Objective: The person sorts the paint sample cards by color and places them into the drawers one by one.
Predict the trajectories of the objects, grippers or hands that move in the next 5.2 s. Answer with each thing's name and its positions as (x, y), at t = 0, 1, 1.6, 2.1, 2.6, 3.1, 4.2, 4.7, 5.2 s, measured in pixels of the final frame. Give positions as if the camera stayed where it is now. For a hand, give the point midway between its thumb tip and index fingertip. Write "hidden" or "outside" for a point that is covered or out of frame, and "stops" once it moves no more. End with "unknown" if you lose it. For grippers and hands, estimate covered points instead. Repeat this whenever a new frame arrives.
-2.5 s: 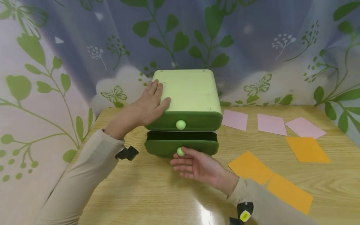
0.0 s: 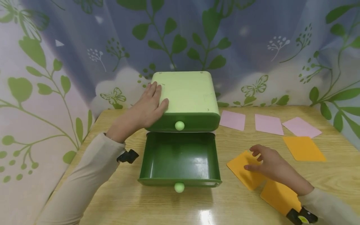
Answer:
orange paint sample card: (247, 170) (247, 168) (243, 167) (244, 157) (241, 149) (223, 153) (172, 163) stops
right hand: (243, 157) (248, 162) (253, 161) (255, 153) (255, 144) (238, 143) (219, 148) (260, 166) (273, 183)

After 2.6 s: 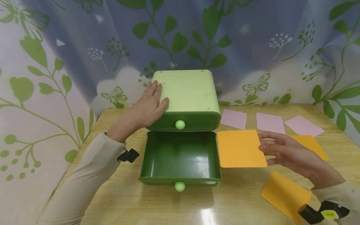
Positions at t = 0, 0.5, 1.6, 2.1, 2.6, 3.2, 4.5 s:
orange paint sample card: (241, 149) (223, 152) (173, 162) stops
orange paint sample card: (285, 196) (285, 196) (285, 196) (285, 196) (281, 195) (280, 194) (264, 165)
right hand: (256, 143) (239, 142) (220, 147) (261, 165) (274, 183) (271, 179) (274, 155)

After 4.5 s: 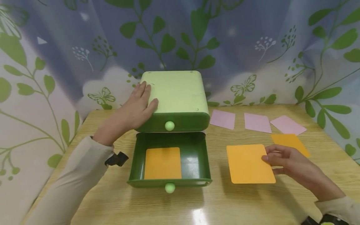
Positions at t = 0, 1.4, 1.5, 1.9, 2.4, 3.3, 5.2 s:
orange paint sample card: (250, 164) (208, 158) (204, 158) (180, 160) (164, 161) stops
right hand: (260, 154) (221, 147) (217, 147) (195, 146) (214, 142) (278, 137) unknown

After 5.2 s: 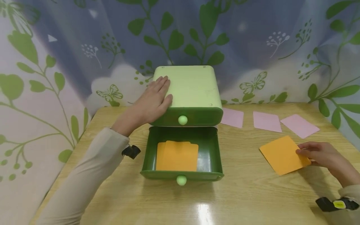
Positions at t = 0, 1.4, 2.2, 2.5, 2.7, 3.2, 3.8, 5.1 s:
green drawer with round knob: (182, 159) (182, 159) (182, 159) (182, 159) (182, 159) (182, 159) (182, 159) (184, 151)
orange paint sample card: hidden (236, 144) (206, 148) (202, 150) (193, 156) stops

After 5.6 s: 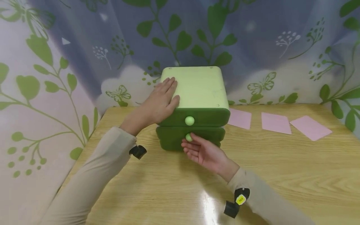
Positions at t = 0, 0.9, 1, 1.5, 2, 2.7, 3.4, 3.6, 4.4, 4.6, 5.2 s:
green drawer with round knob: (177, 146) (177, 146) (177, 146) (187, 145) (188, 148) (187, 146) (188, 152) (188, 151) (186, 145) (186, 145) (188, 148)
right hand: (187, 136) (187, 147) (187, 145) (188, 146) (187, 149) (186, 147) (184, 154) (185, 151) (188, 144) (188, 147) (186, 148)

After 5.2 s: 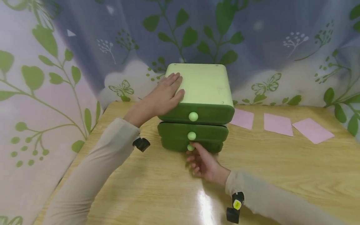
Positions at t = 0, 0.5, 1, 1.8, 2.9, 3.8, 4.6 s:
green drawer with round knob: (191, 146) (190, 143) (190, 151) (191, 150) (191, 150) (190, 154) (190, 165)
right hand: (188, 146) (188, 143) (188, 152) (188, 151) (206, 153) (191, 161) (191, 183)

